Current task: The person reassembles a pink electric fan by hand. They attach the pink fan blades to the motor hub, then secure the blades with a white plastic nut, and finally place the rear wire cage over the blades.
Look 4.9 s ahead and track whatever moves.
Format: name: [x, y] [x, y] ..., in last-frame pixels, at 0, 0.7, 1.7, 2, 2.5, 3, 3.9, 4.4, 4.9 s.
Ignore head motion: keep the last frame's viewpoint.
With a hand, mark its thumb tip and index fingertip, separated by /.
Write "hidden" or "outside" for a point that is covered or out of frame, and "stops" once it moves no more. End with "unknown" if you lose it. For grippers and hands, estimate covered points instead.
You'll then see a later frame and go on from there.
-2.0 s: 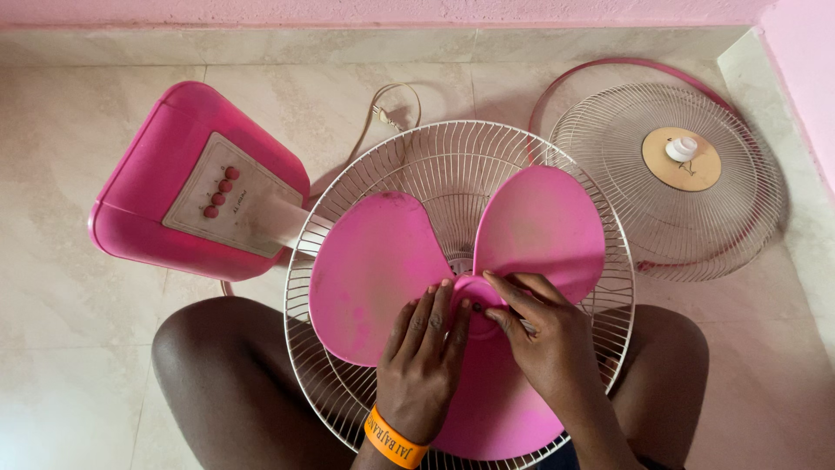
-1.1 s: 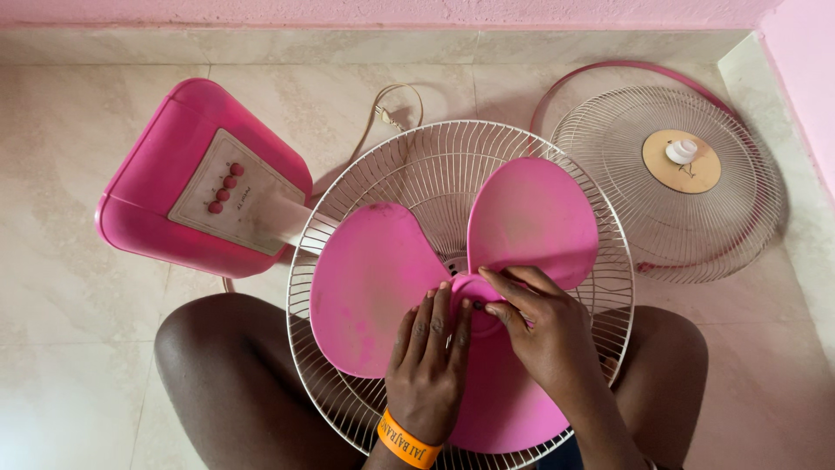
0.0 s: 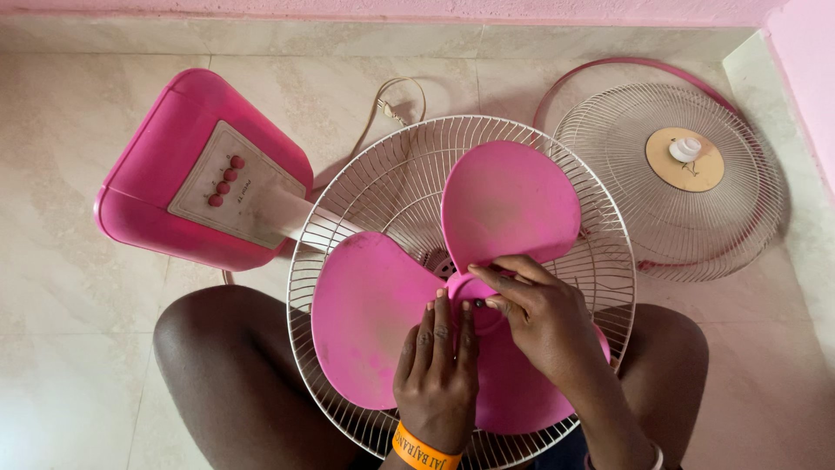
left hand: [466, 334]/[465, 302] [486, 341]/[472, 320] [480, 347]/[469, 318] [493, 338]/[485, 315] [616, 215]/[618, 206] [600, 213]/[604, 193] [411, 236]/[414, 244] [408, 240]/[414, 249] [399, 237]/[408, 244]
right hand: [491, 303]/[472, 265] [500, 296]/[457, 275] [486, 299]/[462, 274] [536, 278]/[534, 259] [667, 213]/[672, 201] [657, 212]/[662, 202] [582, 255]/[578, 244] [579, 254]/[575, 246] [577, 237]/[577, 214]

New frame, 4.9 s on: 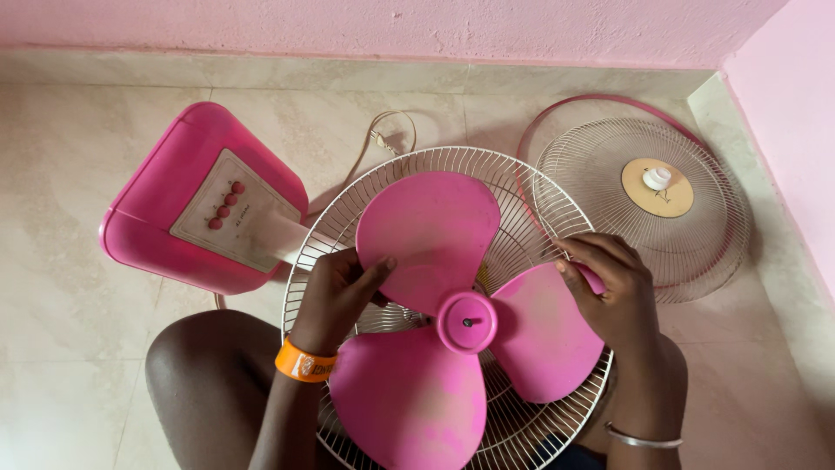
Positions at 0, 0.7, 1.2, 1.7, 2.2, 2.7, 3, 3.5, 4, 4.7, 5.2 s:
left hand: [390, 262]/[398, 268] [306, 230]/[303, 221] [307, 235]/[314, 213] [309, 235]/[313, 215] [307, 237]/[313, 225] [320, 247]/[320, 233] [367, 274]/[371, 249] [310, 238]/[306, 228] stops
right hand: [557, 263]/[556, 242] [452, 273]/[470, 264] [394, 305]/[393, 276] [431, 411]/[435, 379] [494, 278]/[486, 249] [422, 307]/[400, 273] [434, 304]/[418, 278] [379, 305]/[390, 256] [658, 349]/[658, 304] [630, 346]/[624, 310] [633, 347]/[623, 309]

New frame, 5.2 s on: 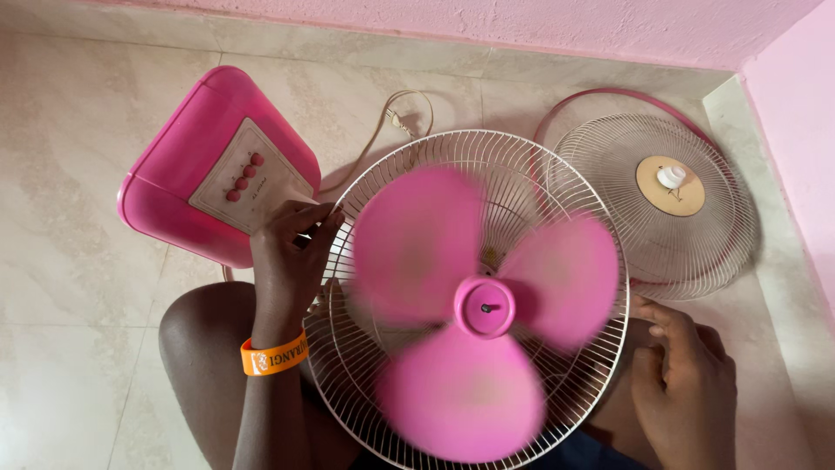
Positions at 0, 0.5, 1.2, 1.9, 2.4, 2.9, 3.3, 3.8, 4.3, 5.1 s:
right hand: [653, 346]/[645, 308] [631, 338]/[629, 307] [616, 335]/[612, 308] [556, 328]/[562, 305] [594, 285]/[570, 287] [499, 227]/[495, 240] [508, 463]/[534, 460] [564, 425]/[546, 399] [597, 416]/[579, 379] [568, 383]/[557, 344]

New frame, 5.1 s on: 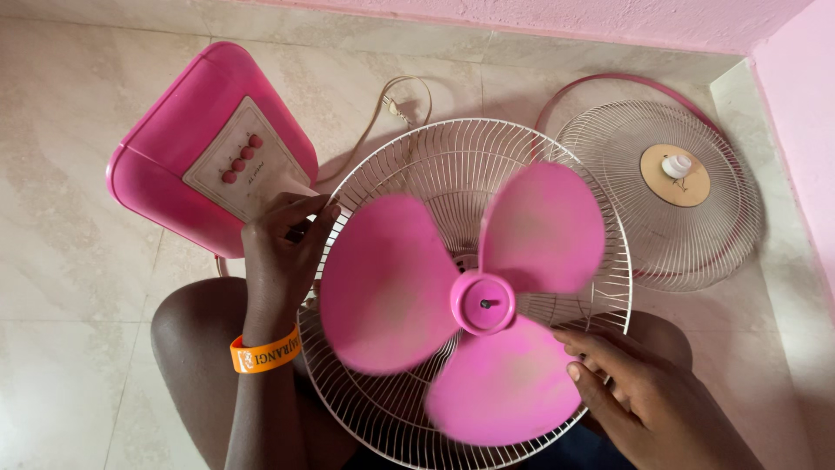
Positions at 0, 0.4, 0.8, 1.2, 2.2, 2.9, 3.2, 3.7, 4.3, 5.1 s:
left hand: [332, 209]/[329, 198] [333, 209]/[330, 196] [330, 209]/[327, 196] [331, 208]/[326, 197] [333, 207]/[329, 197] [332, 209]/[329, 196] [333, 208]/[330, 195] [334, 209]/[330, 196] [337, 205]/[333, 191] [576, 186]/[578, 175]
right hand: [572, 377]/[560, 338] [552, 353]/[552, 294] [484, 318]/[488, 253] [427, 313]/[442, 248] [539, 424]/[552, 416] [554, 410]/[544, 382] [538, 392]/[525, 355] [542, 365]/[536, 320] [561, 337]/[566, 312] [669, 257]/[673, 251]

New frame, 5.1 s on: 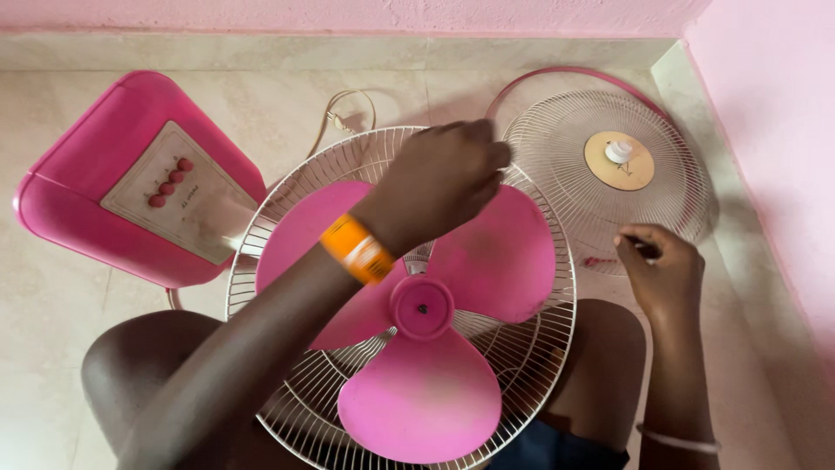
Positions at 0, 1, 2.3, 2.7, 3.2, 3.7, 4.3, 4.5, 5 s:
white plastic nut: [618, 150] [617, 138] [610, 141] [613, 141] [619, 140] [631, 144] [640, 151] [639, 149] [634, 164]
left hand: [494, 179]/[495, 168] [594, 153]/[605, 147] [580, 197]/[605, 150] [591, 192]/[609, 147] [624, 144]/[609, 135] [633, 145]/[620, 136] [643, 149]/[626, 135] [636, 146]/[630, 131] [627, 164]/[620, 154]
right hand: [617, 239]/[621, 232] [619, 168]/[626, 161] [607, 153]/[617, 140] [606, 152]/[622, 139] [610, 150]/[625, 131] [619, 154]/[636, 135] [628, 162]/[645, 135] [627, 165]/[643, 136] [621, 181]/[644, 148]

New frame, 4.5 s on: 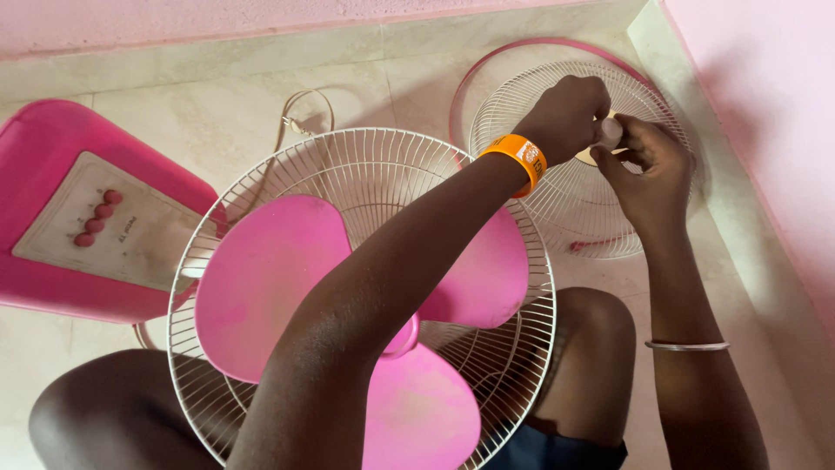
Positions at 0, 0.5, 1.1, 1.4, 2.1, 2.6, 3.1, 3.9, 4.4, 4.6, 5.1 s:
white plastic nut: [608, 132] [597, 151] [552, 194] [523, 215] [453, 276] [407, 307] [381, 333] [385, 343] [378, 345] stops
left hand: [606, 128]/[598, 111] [591, 151]/[583, 141] [531, 205]/[540, 190] [506, 229]/[516, 206] [434, 301]/[441, 269] [380, 329]/[390, 297] [366, 356]/[359, 325] [367, 357]/[359, 339] [357, 348]/[359, 330] [348, 347]/[358, 321] [355, 345]/[353, 340]
right hand: [594, 151]/[609, 118] [584, 172]/[605, 134] [545, 218]/[565, 168] [516, 238]/[533, 190] [452, 299]/[463, 249] [413, 329]/[416, 278] [392, 354]/[390, 303] [401, 362]/[388, 317] stops

